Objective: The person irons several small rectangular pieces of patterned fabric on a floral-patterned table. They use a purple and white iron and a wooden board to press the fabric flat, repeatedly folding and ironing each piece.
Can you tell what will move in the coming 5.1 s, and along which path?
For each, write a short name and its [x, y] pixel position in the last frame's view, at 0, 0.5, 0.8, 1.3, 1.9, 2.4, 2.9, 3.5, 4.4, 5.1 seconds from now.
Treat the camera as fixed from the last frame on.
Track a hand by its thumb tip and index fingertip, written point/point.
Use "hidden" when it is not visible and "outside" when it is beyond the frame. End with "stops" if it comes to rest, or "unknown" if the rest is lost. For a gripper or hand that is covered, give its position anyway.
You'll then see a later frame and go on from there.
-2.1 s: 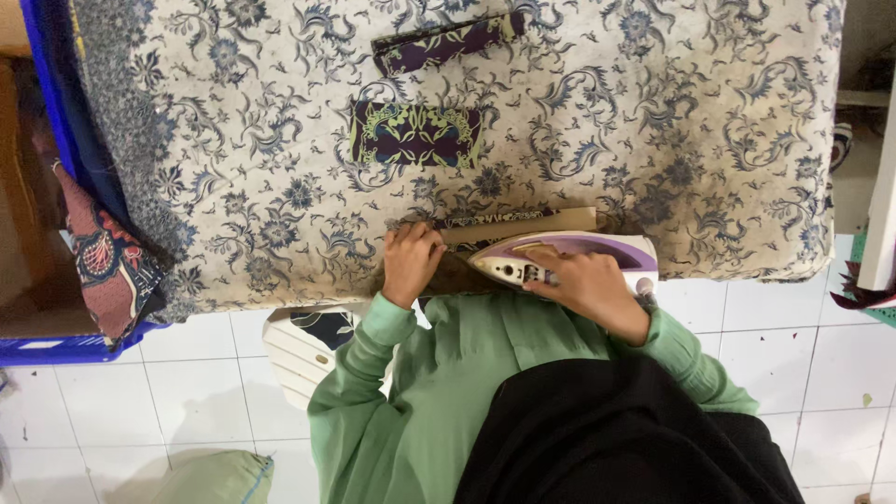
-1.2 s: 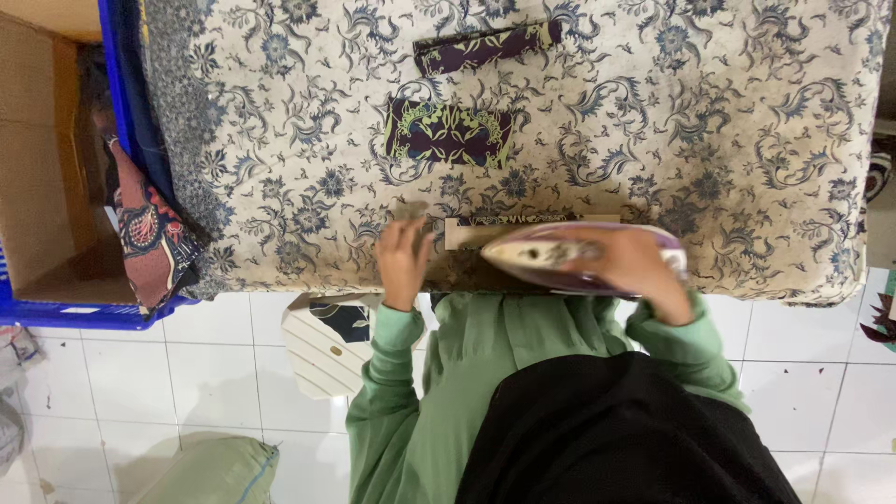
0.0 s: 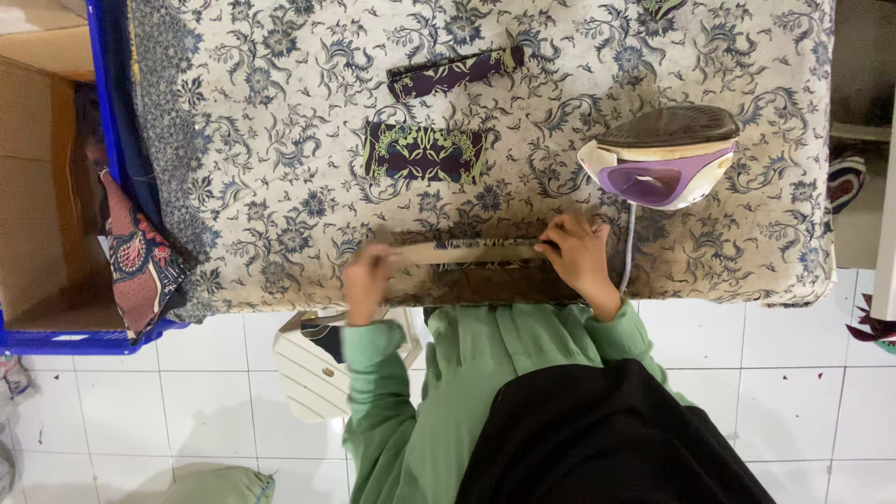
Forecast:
purple and white iron: [661, 157] [661, 157] [661, 157] [661, 157] [661, 157] [661, 157] [663, 169] [604, 268] [602, 262] [598, 268]
thin tan board strip: [459, 253] [345, 257] stops
left hand: [387, 252]/[385, 246] [436, 271]/[434, 261] [453, 257]/[451, 250] [457, 264]/[455, 260] [461, 254]/[458, 247] [523, 251]/[518, 248] [522, 249]/[517, 251] [525, 256]/[517, 252] [514, 256]/[504, 257] [511, 266]/[496, 261]
right hand: [537, 245]/[546, 240] [536, 262]/[536, 257] [536, 254]/[538, 251] [542, 253]/[544, 251] [538, 244]/[545, 238] [615, 244]/[651, 243] [643, 236]/[677, 213] [591, 312]/[620, 287] [588, 315]/[604, 280] [577, 326]/[595, 289]

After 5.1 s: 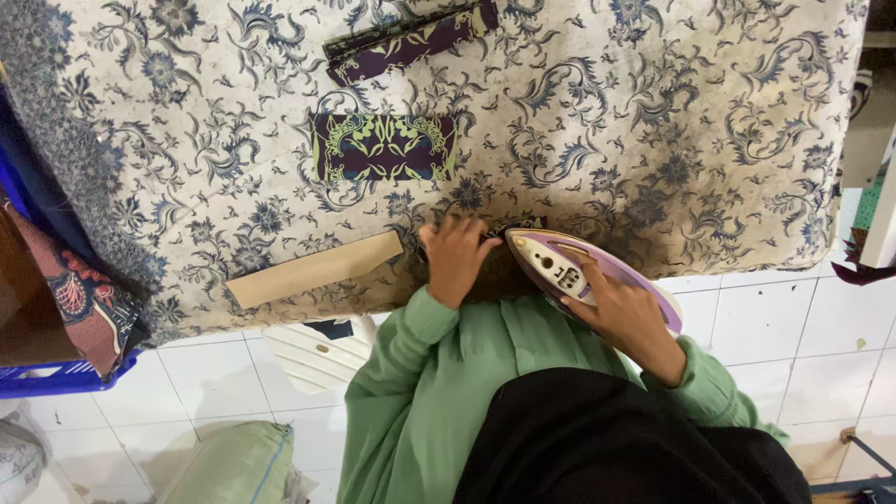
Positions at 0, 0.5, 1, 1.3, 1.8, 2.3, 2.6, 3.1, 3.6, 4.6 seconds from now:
purple and white iron: [591, 280] [591, 261] [590, 251] [576, 246] [565, 245] [544, 243] [540, 244] [514, 251] [614, 136] [650, 153]
purple and green patterned fabric piece: [476, 237] [480, 240] [472, 241] [466, 243] [453, 244] [439, 246] [436, 245] [459, 234] [483, 223] [416, 97]
left hand: [494, 239]/[477, 234] [475, 234]/[462, 241] [460, 244]/[443, 244] [457, 245]/[443, 245] [443, 246]/[431, 245] [430, 244]/[423, 249] [429, 242]/[421, 246] [407, 236]/[404, 237] [438, 238]/[436, 223] [372, 109]/[376, 97]
right hand: [566, 301]/[584, 258] [568, 298]/[574, 242] [564, 286]/[568, 235] [553, 281]/[555, 231] [538, 279]/[544, 235] [518, 276]/[522, 229] [515, 277]/[519, 232] [483, 283]/[489, 240] [625, 180]/[661, 133] [456, 65]/[452, 56]

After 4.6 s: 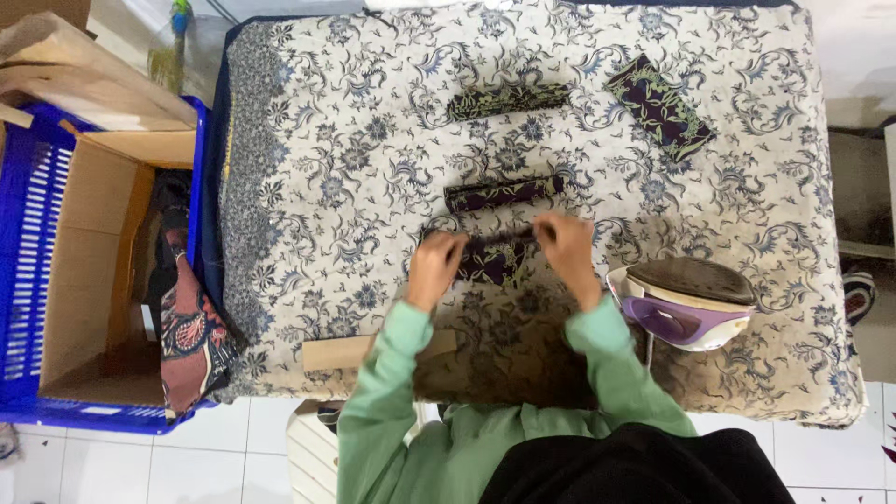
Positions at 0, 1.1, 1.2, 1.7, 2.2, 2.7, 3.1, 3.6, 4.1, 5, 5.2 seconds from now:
thin tan board strip: [379, 349] [379, 349] [379, 349] [378, 354] [524, 352] [532, 342] stops
purple and green patterned fabric piece: [483, 260] [483, 259] [491, 292] [520, 345] [528, 340] [528, 340] [528, 340] [526, 345] [533, 345] stops
left hand: [462, 244]/[468, 236] [476, 264]/[492, 253] [467, 281]/[474, 272] [409, 366]/[402, 330] [486, 363]/[482, 338] [466, 342]/[462, 333] [465, 336]/[455, 331] [467, 337]/[463, 327] [487, 348]/[497, 324] [508, 356]/[518, 325] [508, 353]/[521, 324]
right hand: [530, 224]/[529, 218] [508, 278]/[502, 275] [534, 295]/[527, 285] [534, 378]/[534, 343] [561, 344]/[572, 324] [556, 365]/[564, 339] [564, 353]/[568, 340] [570, 344]/[567, 327] [572, 345]/[557, 324] [577, 365]/[583, 340] [648, 355]/[699, 348]

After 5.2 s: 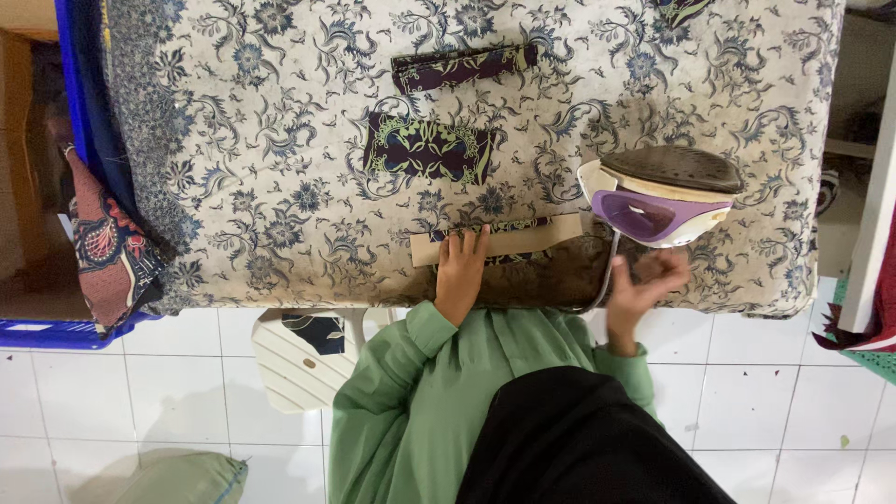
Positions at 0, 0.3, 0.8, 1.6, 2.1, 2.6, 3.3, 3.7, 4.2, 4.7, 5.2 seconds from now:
purple and white iron: [659, 195] [643, 169] [583, 205] [562, 210] [626, 233] [614, 278] [536, 276] [536, 274] [528, 277] [544, 252] [644, 171]
thin tan board strip: [497, 242] [498, 241] [500, 241] [494, 247] [498, 242] [497, 242] [498, 242] [497, 239] [499, 239] [456, 247] [504, 250]
purple and green patterned fabric piece: [493, 241] [494, 241] [490, 244] [484, 251] [488, 235] [489, 236] [489, 234] [489, 230] [491, 231] [443, 234] [492, 250]
left hand: [470, 254]/[483, 224] [476, 253]/[484, 223] [472, 262]/[457, 229] [481, 297]/[493, 275] [491, 256]/[492, 250] [494, 255]/[490, 251] [435, 259]/[431, 258] [429, 262]/[429, 256] [433, 257]/[430, 255] [422, 257]/[410, 226] [420, 256]/[414, 251]
right hand: [610, 251]/[661, 242] [640, 204]/[673, 172] [546, 223]/[557, 192] [515, 234]/[521, 211] [601, 232]/[616, 204] [571, 290]/[589, 261] [487, 294]/[511, 272] [490, 293]/[512, 269] [483, 294]/[515, 280] [530, 254]/[536, 235] [676, 205]/[693, 167]

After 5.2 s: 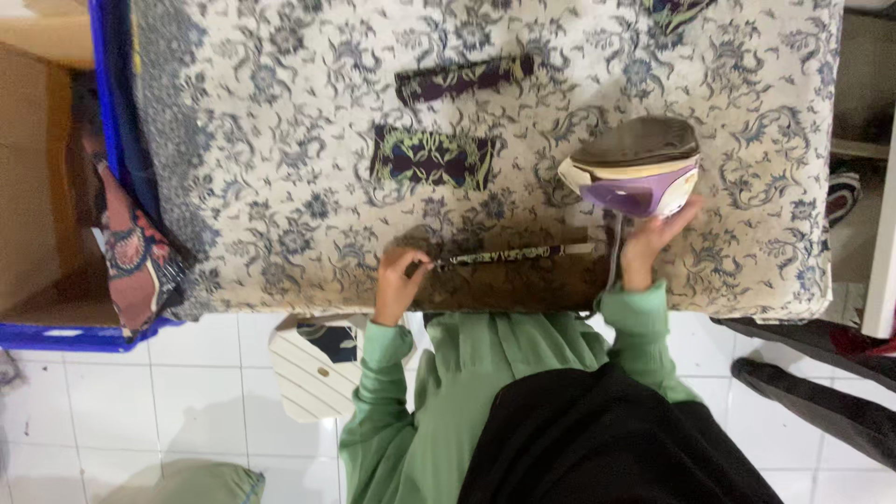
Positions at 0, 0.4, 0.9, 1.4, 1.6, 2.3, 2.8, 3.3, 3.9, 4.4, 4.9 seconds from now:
thin tan board strip: [510, 255] [484, 249] [337, 238] [341, 250] stops
purple and green patterned fabric piece: [498, 256] [480, 249] [487, 208] [455, 185] [454, 192] [445, 236] [429, 313] [486, 233] [508, 234] [510, 253] [505, 253]
left hand: [429, 263]/[422, 259] [414, 253]/[409, 245] [321, 224]/[295, 216] [390, 220]/[381, 206] [365, 231]/[356, 221] [354, 272]/[352, 265] [401, 233]/[401, 227] [460, 246]/[462, 235] [463, 248]/[467, 237] [472, 270]/[472, 259] [463, 261]/[452, 259]
right hand: [679, 206]/[697, 169] [532, 240]/[538, 234] [523, 202]/[530, 179] [455, 206]/[452, 195] [421, 203]/[417, 195] outside/[395, 473] outside/[497, 468] [520, 240]/[526, 234] [543, 255]/[545, 247] [551, 265]/[551, 259] [547, 253]/[553, 255]

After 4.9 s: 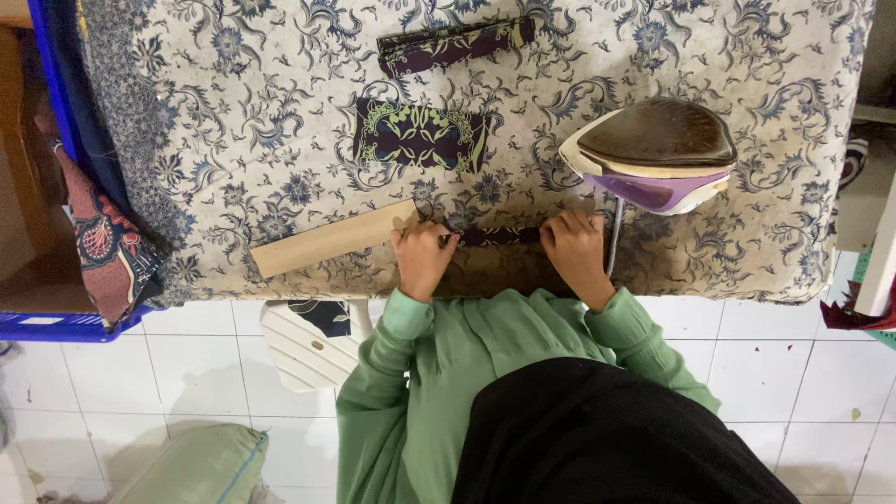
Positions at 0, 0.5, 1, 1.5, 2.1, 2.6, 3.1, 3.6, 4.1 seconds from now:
purple and white iron: [650, 155] [650, 155] [659, 154] [633, 235] [640, 246] [613, 234] [576, 228] [540, 229] [508, 237]
purple and green patterned fabric piece: [498, 235] [504, 237] [504, 241] [499, 241] [511, 241] [500, 241] [478, 244] [463, 242] [449, 239]
left hand: [455, 236]/[444, 235] [525, 237]/[526, 227] [522, 236]/[519, 235] [525, 241]/[520, 242] [510, 245]/[502, 244] [488, 245]/[476, 245] [466, 253]/[453, 251] [457, 249]/[448, 251] [449, 246]/[444, 246]
right hand: [543, 228]/[549, 230] [548, 233]/[568, 229] [625, 225]/[676, 198] [626, 305]/[646, 259] [604, 310]/[612, 267] [583, 305]/[583, 262] [568, 306]/[563, 263] [555, 301]/[548, 257] [525, 299]/[516, 257]

